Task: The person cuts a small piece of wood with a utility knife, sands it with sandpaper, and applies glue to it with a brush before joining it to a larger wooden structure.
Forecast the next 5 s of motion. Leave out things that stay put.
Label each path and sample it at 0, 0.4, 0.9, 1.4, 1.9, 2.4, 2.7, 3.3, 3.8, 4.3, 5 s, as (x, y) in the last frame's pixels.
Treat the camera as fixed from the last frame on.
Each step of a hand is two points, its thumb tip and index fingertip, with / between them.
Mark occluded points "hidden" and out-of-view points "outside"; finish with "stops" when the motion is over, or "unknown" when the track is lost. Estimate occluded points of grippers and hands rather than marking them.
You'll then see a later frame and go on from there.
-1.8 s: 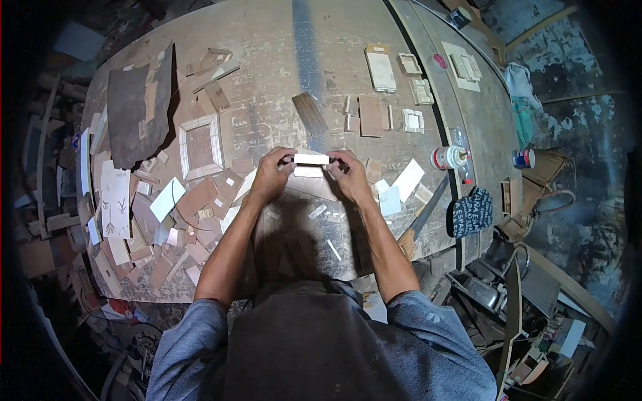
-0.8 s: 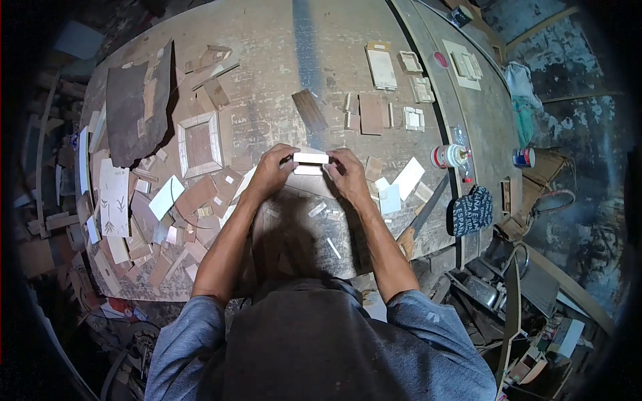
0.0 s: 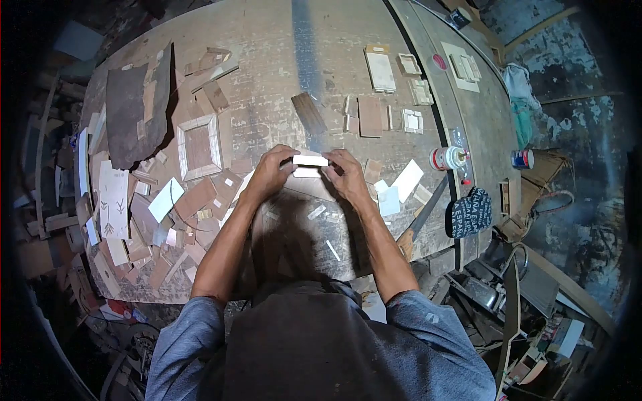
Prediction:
left hand: (294, 167)/(297, 154) (294, 166)/(294, 154) (296, 156)/(297, 153) (297, 162)/(295, 155) (298, 160)/(296, 156) (300, 158)/(297, 156) stops
right hand: (326, 169)/(325, 155) (326, 168)/(325, 156) (326, 167)/(325, 154) (330, 166)/(330, 154) (327, 168)/(327, 155) (329, 167)/(329, 153) (327, 167)/(326, 155) (328, 167)/(325, 155) (328, 168)/(326, 155) (349, 167)/(347, 157) (364, 196)/(363, 192)

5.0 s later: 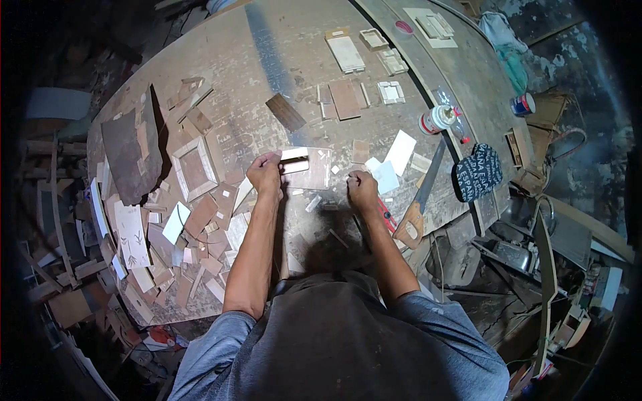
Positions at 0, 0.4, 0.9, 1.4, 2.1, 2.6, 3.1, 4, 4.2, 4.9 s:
flat pale wood strip: (294, 153) (294, 153) (296, 153) (295, 152) (295, 152) (295, 152) (294, 152) (278, 152) (257, 166) (255, 183)
dark green pencil: hidden (364, 236) (353, 207) (315, 162) (318, 163) (315, 162) (314, 161) hidden hidden hidden
left hand: (279, 152)/(276, 154) (278, 151)/(275, 155) (279, 151)/(276, 156) (280, 150)/(275, 156) (279, 151)/(276, 156) (280, 151)/(276, 155) (279, 150)/(277, 156) (262, 156)/(259, 156) (241, 170)/(240, 171) (241, 186)/(240, 186)
right hand: (354, 177)/(353, 174) (388, 202)/(389, 201) (354, 215)/(356, 213) (317, 171)/(317, 166) (323, 169)/(322, 164) (319, 167)/(318, 163) (317, 166)/(316, 162) (340, 179)/(343, 171) (318, 170)/(320, 153) (304, 158)/(303, 146)

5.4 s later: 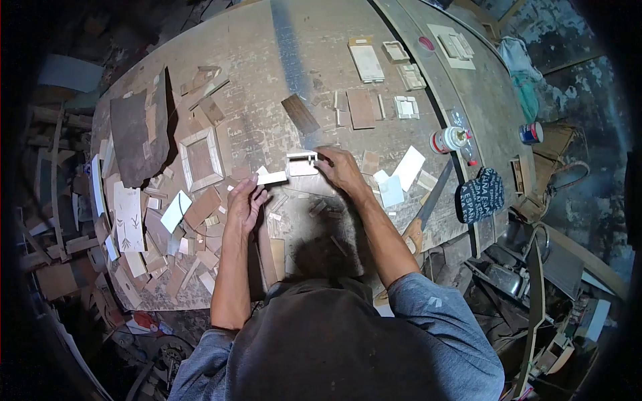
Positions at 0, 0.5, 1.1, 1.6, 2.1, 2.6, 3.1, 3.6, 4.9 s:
flat pale wood strip: (271, 177) (271, 179) (285, 217) (300, 264) (305, 245) stops
dark green pencil: hidden hidden (316, 193) (353, 207) stops
small pale wood stick: (318, 208) (318, 208) (318, 208) (318, 208) (318, 208) (318, 209) (349, 236) (343, 217) (314, 169)
left hand: (253, 178)/(256, 176) (253, 179)/(257, 177) (270, 213)/(273, 211) (294, 258)/(296, 256) (295, 238)/(296, 235) (294, 212)/(292, 208) (282, 203)/(281, 198) (280, 173)/(278, 159) (290, 164)/(291, 156)
right hand: (318, 163)/(318, 152) (318, 163)/(318, 151) (328, 209)/(329, 199) (306, 270)/(304, 270) (315, 247)/(317, 243) (314, 215)/(321, 211) (351, 244)/(347, 246) (342, 226)/(344, 218) (311, 177)/(318, 172)

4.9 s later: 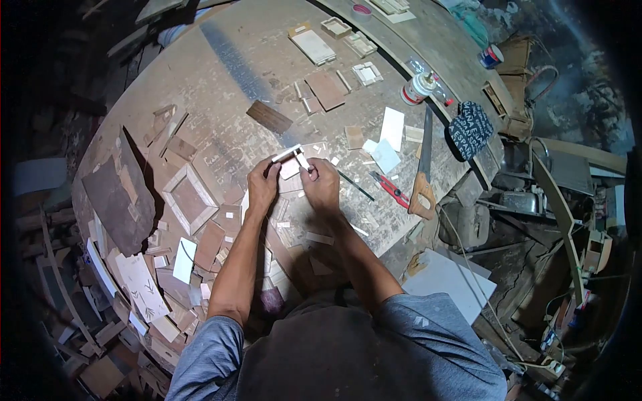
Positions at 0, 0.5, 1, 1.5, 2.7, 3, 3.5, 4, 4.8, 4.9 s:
small pale wood stick: (303, 161) (326, 176) hidden hidden hidden hidden hidden hidden hidden hidden
left hand: (278, 166)/(276, 158) (276, 165)/(273, 155) (277, 169)/(276, 164) (270, 172)/(268, 163) (287, 164)/(290, 143) (281, 172)/(274, 145) (210, 280)/(215, 286) (253, 308)/(252, 305) (293, 248)/(290, 246) (299, 239)/(294, 239)
right hand: (303, 169)/(308, 162) (328, 179)/(332, 174) (309, 205)/(307, 195) (317, 186)/(312, 182) (322, 190)/(319, 189) (361, 196)/(360, 195) (370, 217)/(367, 212) (343, 262)/(340, 250) (395, 196)/(401, 189) (400, 194)/(405, 187)

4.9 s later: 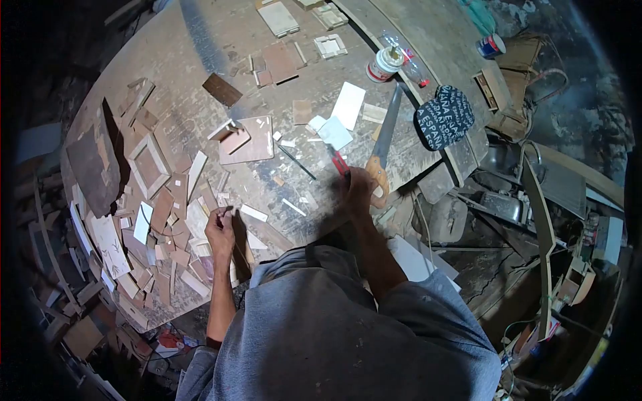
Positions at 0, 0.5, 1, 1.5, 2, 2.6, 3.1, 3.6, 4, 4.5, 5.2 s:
red utility knife: (340, 163) (357, 149) (354, 159) stops
tiny pale wood piece: (231, 211) (223, 201) (228, 168) (236, 134) (234, 128) (235, 128) (237, 129) (236, 129) (234, 127) (231, 128) (245, 135)
left hand: (228, 212)/(226, 211) (223, 204)/(222, 200) (204, 138)/(206, 120) (222, 131)/(231, 115) (221, 128)/(231, 117) (223, 130)/(229, 122) stops
right hand: (343, 177)/(349, 169) (347, 163)/(347, 158) (245, 147)/(248, 143) (236, 137)/(239, 134) (234, 131)/(237, 128) (233, 130)/(240, 124) (236, 134)/(243, 125) (236, 133)/(238, 131) (234, 131)/(235, 130) (232, 133)/(233, 132) (244, 137)/(247, 139)

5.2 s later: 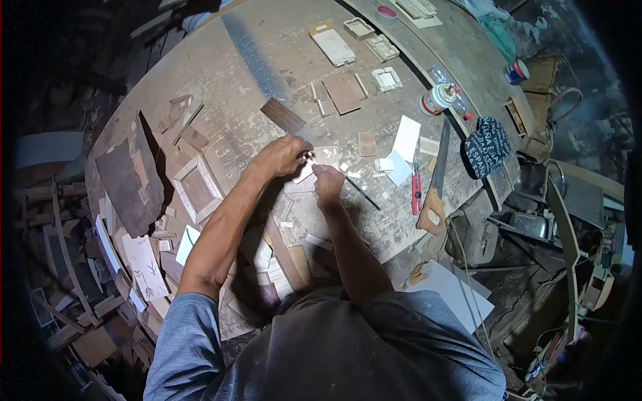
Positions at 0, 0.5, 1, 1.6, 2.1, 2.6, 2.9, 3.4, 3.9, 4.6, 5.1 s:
left hand: (301, 161)/(308, 151) (300, 160)/(306, 151) (300, 159)/(304, 153) (301, 160)/(304, 154) (302, 159)/(309, 148) (301, 160)/(308, 148) (302, 161)/(306, 148) (303, 163)/(307, 145) (229, 193)/(234, 198) (307, 174)/(291, 151) (307, 161)/(299, 151)
right hand: (313, 166)/(314, 168) (312, 162)/(315, 166) (307, 168)/(315, 155) (309, 165)/(314, 153) (308, 168)/(314, 152) (306, 165)/(312, 155) (306, 163)/(312, 154) (303, 168)/(312, 153) (338, 205)/(342, 200) (316, 164)/(305, 141) (310, 161)/(303, 149)

